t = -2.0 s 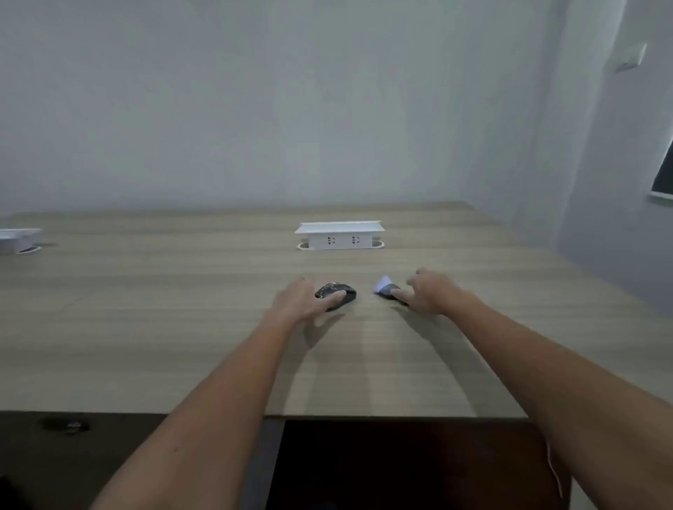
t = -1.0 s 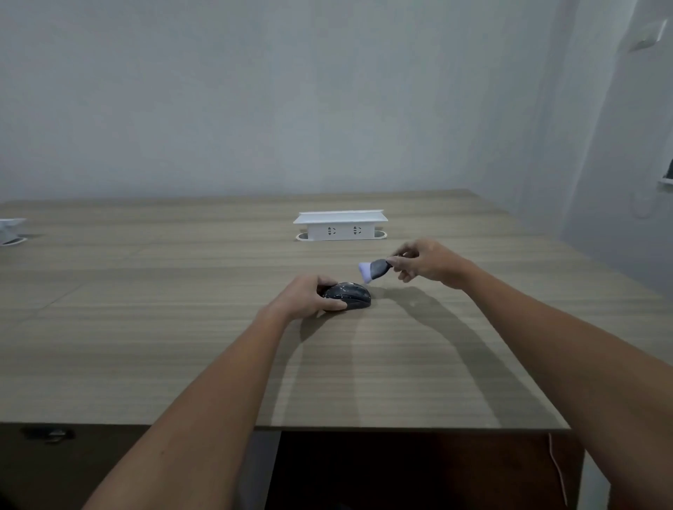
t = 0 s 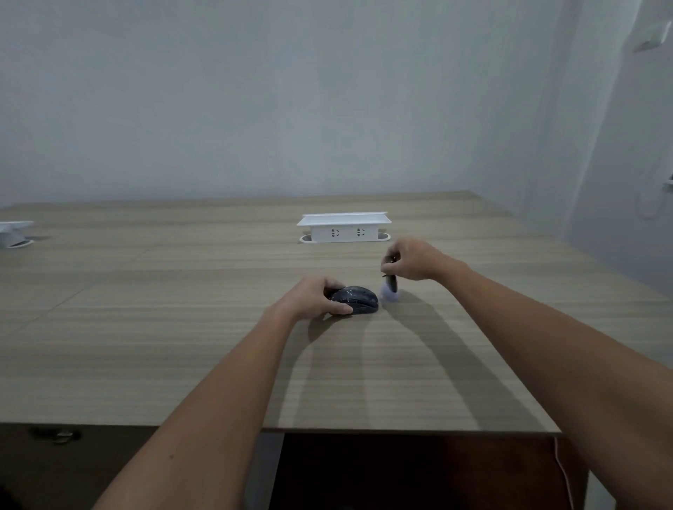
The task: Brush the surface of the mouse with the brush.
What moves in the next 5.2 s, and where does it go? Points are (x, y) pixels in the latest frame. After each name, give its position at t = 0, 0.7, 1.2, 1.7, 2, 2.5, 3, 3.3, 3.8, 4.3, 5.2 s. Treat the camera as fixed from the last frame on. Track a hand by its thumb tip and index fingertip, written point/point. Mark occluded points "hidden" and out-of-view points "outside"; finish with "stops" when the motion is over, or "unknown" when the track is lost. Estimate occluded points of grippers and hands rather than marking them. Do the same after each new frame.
dark brush with pale bristles: (390, 280) (385, 278) (382, 284) (380, 278) (383, 279) (392, 283) (381, 284) (378, 282) (376, 275) (374, 273) (370, 271)
right hand: (383, 266)/(385, 271) (386, 266)/(388, 273) (385, 275)/(386, 280) (385, 270)/(387, 276) (386, 271)/(386, 277) (391, 276)/(390, 283) (386, 275)/(385, 281) (382, 272)/(385, 279) (382, 266)/(385, 273) (373, 268)/(383, 271) (369, 266)/(380, 271)

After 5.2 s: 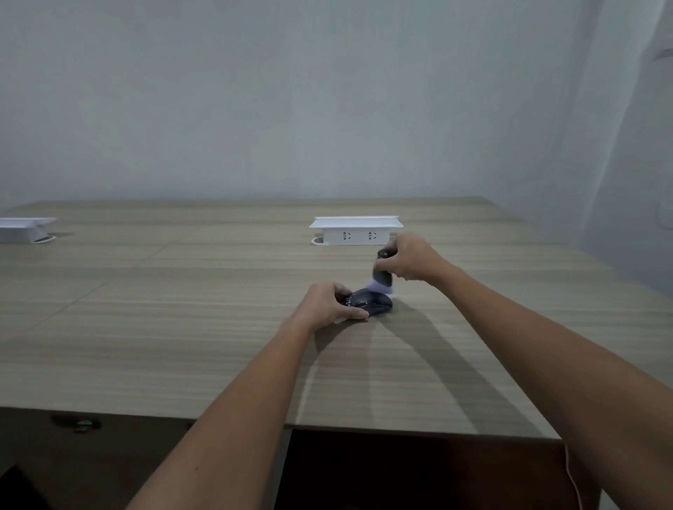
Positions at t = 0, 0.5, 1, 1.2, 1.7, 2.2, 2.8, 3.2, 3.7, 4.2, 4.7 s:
dark brush with pale bristles: (383, 273) (393, 279) (377, 284) (397, 278) (404, 287) (393, 294) (393, 300) (408, 293) (390, 297) (399, 291) (404, 297)
left hand: (366, 316)/(359, 302) (369, 317)/(359, 304) (370, 317)/(358, 306) (372, 318)/(357, 306) (371, 300)/(361, 293) (362, 291)/(366, 290) stops
right hand: (382, 268)/(393, 274) (389, 273)/(399, 277) (382, 277)/(394, 285) (395, 273)/(407, 279) (405, 281)/(409, 289) (398, 286)/(401, 294) (396, 290)/(396, 298) (405, 284)/(404, 290) (393, 288)/(392, 295) (400, 284)/(404, 292) (400, 291)/(400, 296)

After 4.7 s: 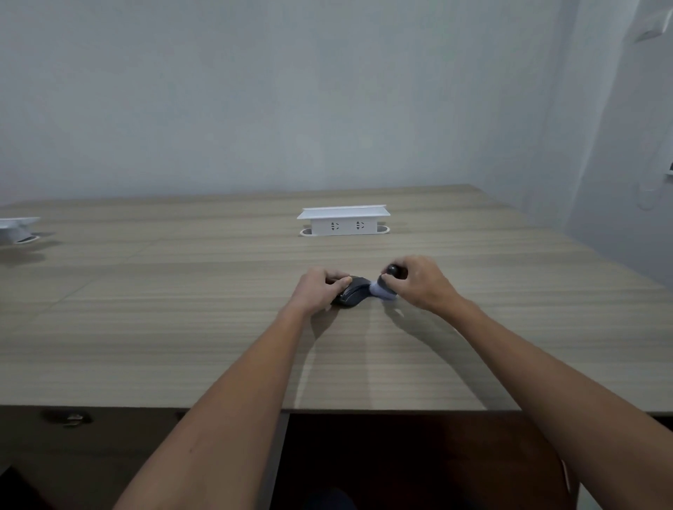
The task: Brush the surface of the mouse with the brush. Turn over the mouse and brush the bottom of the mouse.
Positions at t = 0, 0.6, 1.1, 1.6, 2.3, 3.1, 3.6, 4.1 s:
left hand: (348, 279)/(351, 278) (348, 279)/(351, 279) (348, 280)/(349, 280) (342, 285)/(342, 277) (347, 311)/(365, 278) (343, 307)/(354, 281) (345, 308)/(353, 280) (349, 310)/(348, 286)
right hand: (385, 277)/(385, 282) (380, 274)/(383, 283) (383, 275)/(396, 287) (384, 266)/(397, 282) (384, 265)/(398, 275) (391, 266)/(404, 280) (396, 269)/(403, 280) (376, 269)/(387, 280)

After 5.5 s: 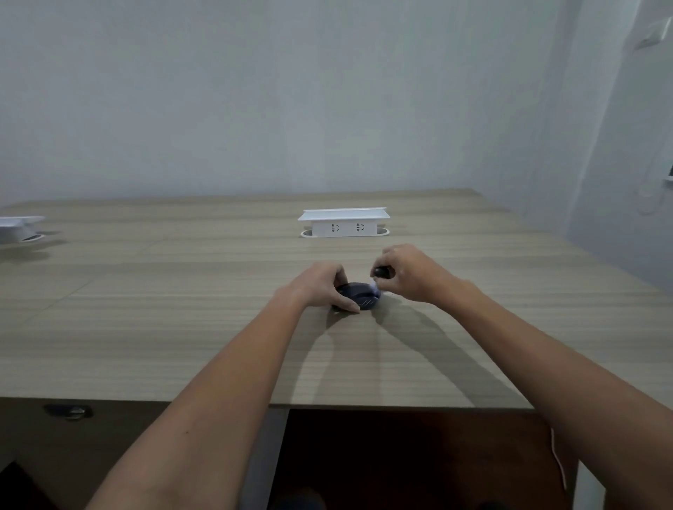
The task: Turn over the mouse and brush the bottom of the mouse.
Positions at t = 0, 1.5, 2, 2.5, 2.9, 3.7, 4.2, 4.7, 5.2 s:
dark brush with pale bristles: (381, 279) (397, 282) (380, 286) (383, 279) (374, 291) (389, 280) (388, 286) (385, 284) (389, 294)
left hand: (358, 311)/(343, 288) (345, 289)/(352, 282) (346, 287)/(352, 280) (346, 286)/(351, 280) (347, 287)/(351, 280) (347, 288)/(351, 282) (346, 287)/(352, 281) (347, 281)/(346, 293) (338, 304)/(358, 276)
right hand: (377, 280)/(375, 276) (398, 276)/(394, 277) (385, 280)/(381, 280) (383, 273)/(379, 273) (374, 285)/(370, 286) (389, 272)/(388, 277) (385, 280)/(382, 286) (385, 275)/(397, 287) (388, 281)/(391, 290)

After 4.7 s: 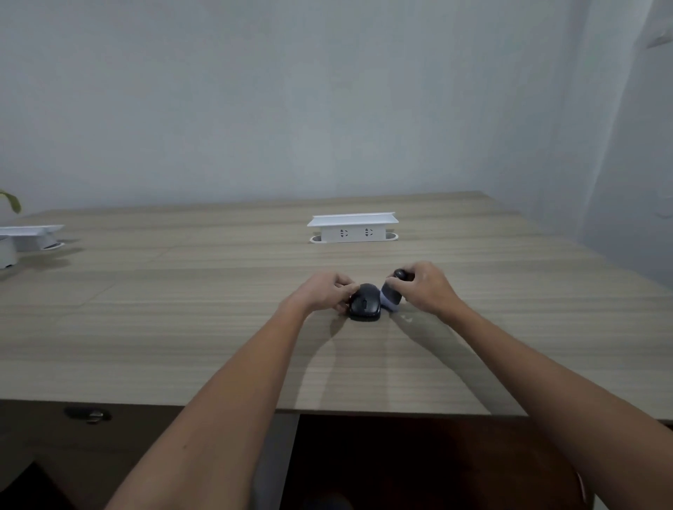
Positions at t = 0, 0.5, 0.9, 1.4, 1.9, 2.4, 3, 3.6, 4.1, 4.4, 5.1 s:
dark brush with pale bristles: (394, 289) (398, 300) (410, 290) (398, 296) (390, 295) (402, 288) (394, 297) (383, 298) (385, 284) (383, 281) (413, 291)
left hand: (356, 287)/(355, 298) (348, 309)/(367, 282) (355, 314)/(365, 285) (357, 307)/(363, 287) (353, 305)/(363, 285) (349, 306)/(358, 287) (349, 310)/(352, 292) (356, 312)/(350, 295) (361, 315)/(348, 293) (363, 315)/(345, 302) (362, 313)/(342, 311)
right hand: (394, 281)/(407, 293) (397, 287)/(400, 296) (407, 280)/(404, 284) (395, 284)/(399, 292) (389, 287)/(388, 290) (396, 286)/(394, 287) (391, 292)/(389, 296) (384, 292)/(382, 295) (382, 278)/(380, 280) (379, 275)/(377, 278) (407, 296)/(405, 291)

